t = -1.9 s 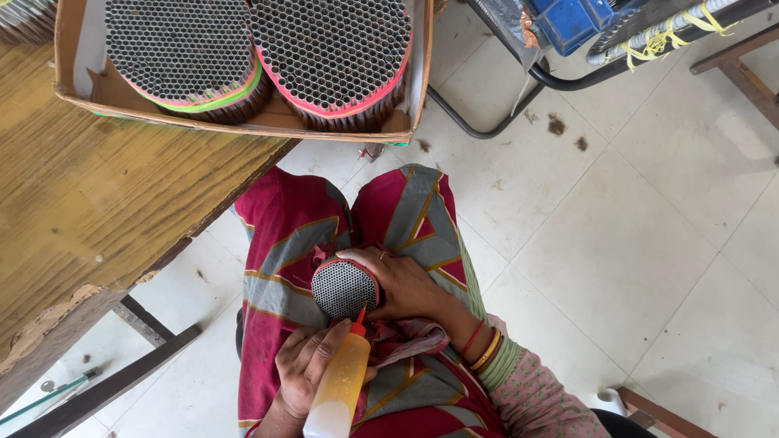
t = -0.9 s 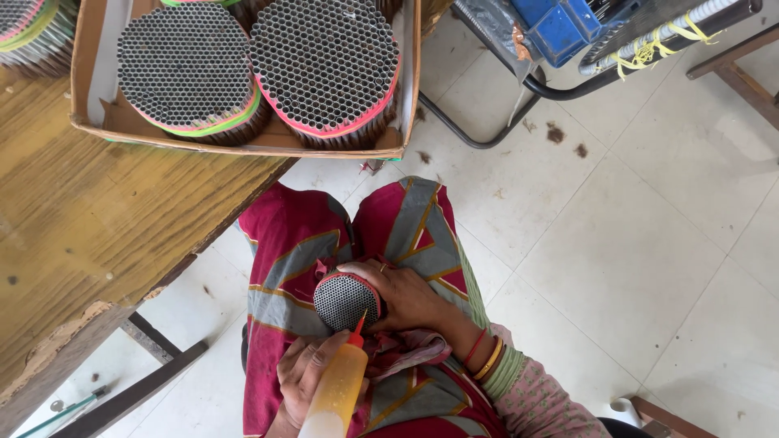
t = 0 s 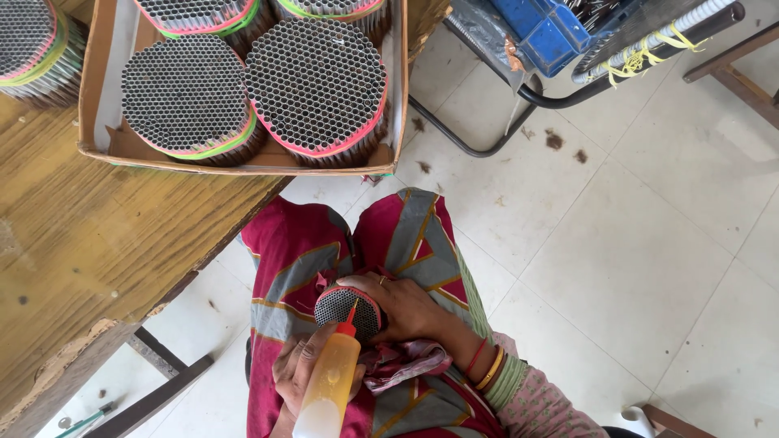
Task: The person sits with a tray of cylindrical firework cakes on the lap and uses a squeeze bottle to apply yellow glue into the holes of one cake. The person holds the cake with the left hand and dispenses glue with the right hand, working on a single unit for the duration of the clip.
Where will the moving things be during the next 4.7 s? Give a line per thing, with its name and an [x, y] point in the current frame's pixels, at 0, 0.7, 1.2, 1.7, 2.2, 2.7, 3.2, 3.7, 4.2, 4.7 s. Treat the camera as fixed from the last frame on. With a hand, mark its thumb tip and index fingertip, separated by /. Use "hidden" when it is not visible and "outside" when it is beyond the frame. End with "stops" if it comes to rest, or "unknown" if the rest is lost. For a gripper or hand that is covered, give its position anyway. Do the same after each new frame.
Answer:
squeeze bottle of yellow glue with red nozzle: [329, 383] [335, 383] [336, 385] [334, 389] [335, 392] [335, 393] [336, 395] [338, 398] stops
left hand: [364, 357]/[336, 333] [368, 357]/[345, 338] [369, 359]/[347, 341] [368, 363]/[341, 338] [367, 367]/[335, 329] [369, 369]/[335, 333] [372, 373]/[337, 334] stops

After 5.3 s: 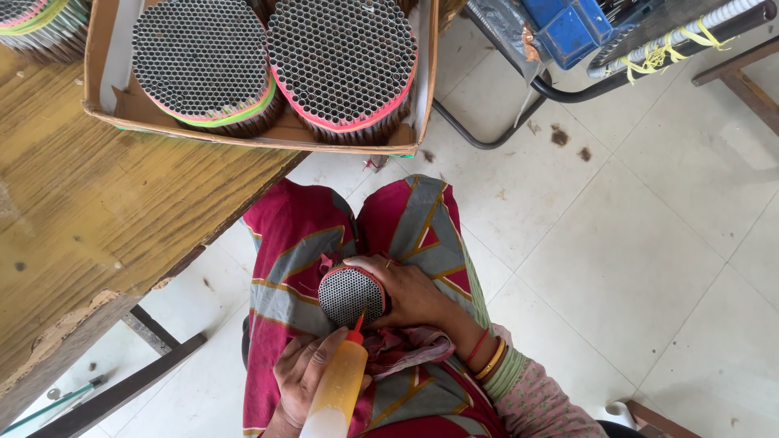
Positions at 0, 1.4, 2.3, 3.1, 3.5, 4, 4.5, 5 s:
squeeze bottle of yellow glue with red nozzle: [336, 389] [335, 393] [337, 394] [336, 398] [325, 378] [330, 356] [332, 360] [334, 360]
left hand: [373, 370]/[342, 330] [372, 377]/[341, 333] [371, 378]/[341, 336] [371, 384]/[343, 343] [361, 357]/[331, 321] [365, 334]/[337, 308] [366, 337]/[346, 321] [367, 336]/[342, 314]

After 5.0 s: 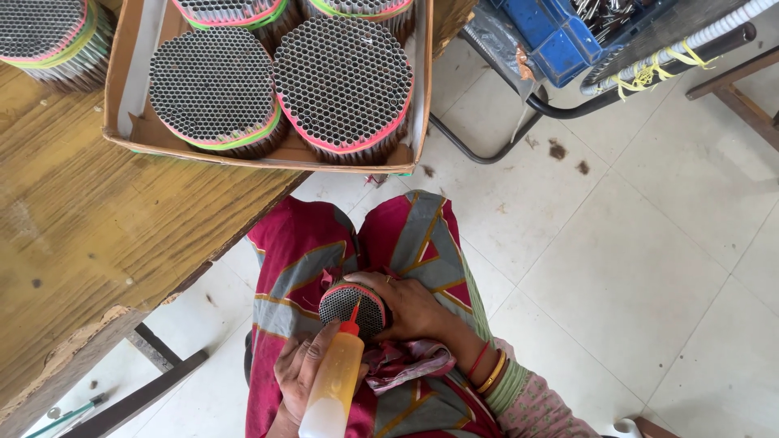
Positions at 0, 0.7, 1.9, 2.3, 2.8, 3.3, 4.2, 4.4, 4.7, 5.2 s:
squeeze bottle of yellow glue with red nozzle: [335, 382] [334, 385] [336, 386] [334, 389] [334, 392] [334, 394] stops
left hand: [367, 357]/[342, 335] [368, 360]/[334, 323] [369, 360]/[338, 331] [367, 363]/[333, 325] [370, 369]/[337, 335] stops

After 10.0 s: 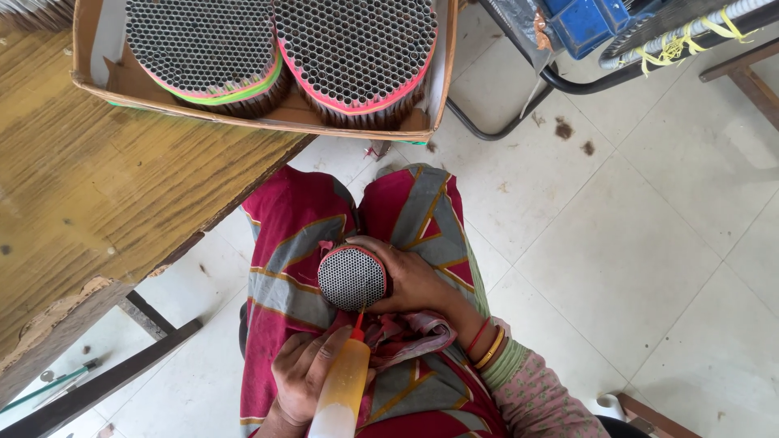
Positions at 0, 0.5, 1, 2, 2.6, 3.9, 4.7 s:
squeeze bottle of yellow glue with red nozzle: [341, 388] [343, 388] [342, 387] [339, 386] [323, 357] [340, 326] [342, 324]
left hand: [373, 367]/[345, 326] [373, 367]/[345, 325] [373, 366]/[345, 324] [371, 365]/[343, 323] [364, 337]/[334, 306] [370, 302]/[348, 273] [373, 305]/[344, 264]
right hand: [364, 315]/[353, 239] [362, 314]/[353, 239] [362, 314]/[353, 237] [363, 314]/[353, 237] [368, 310]/[355, 238] [372, 299]/[352, 236] [371, 297]/[353, 233]

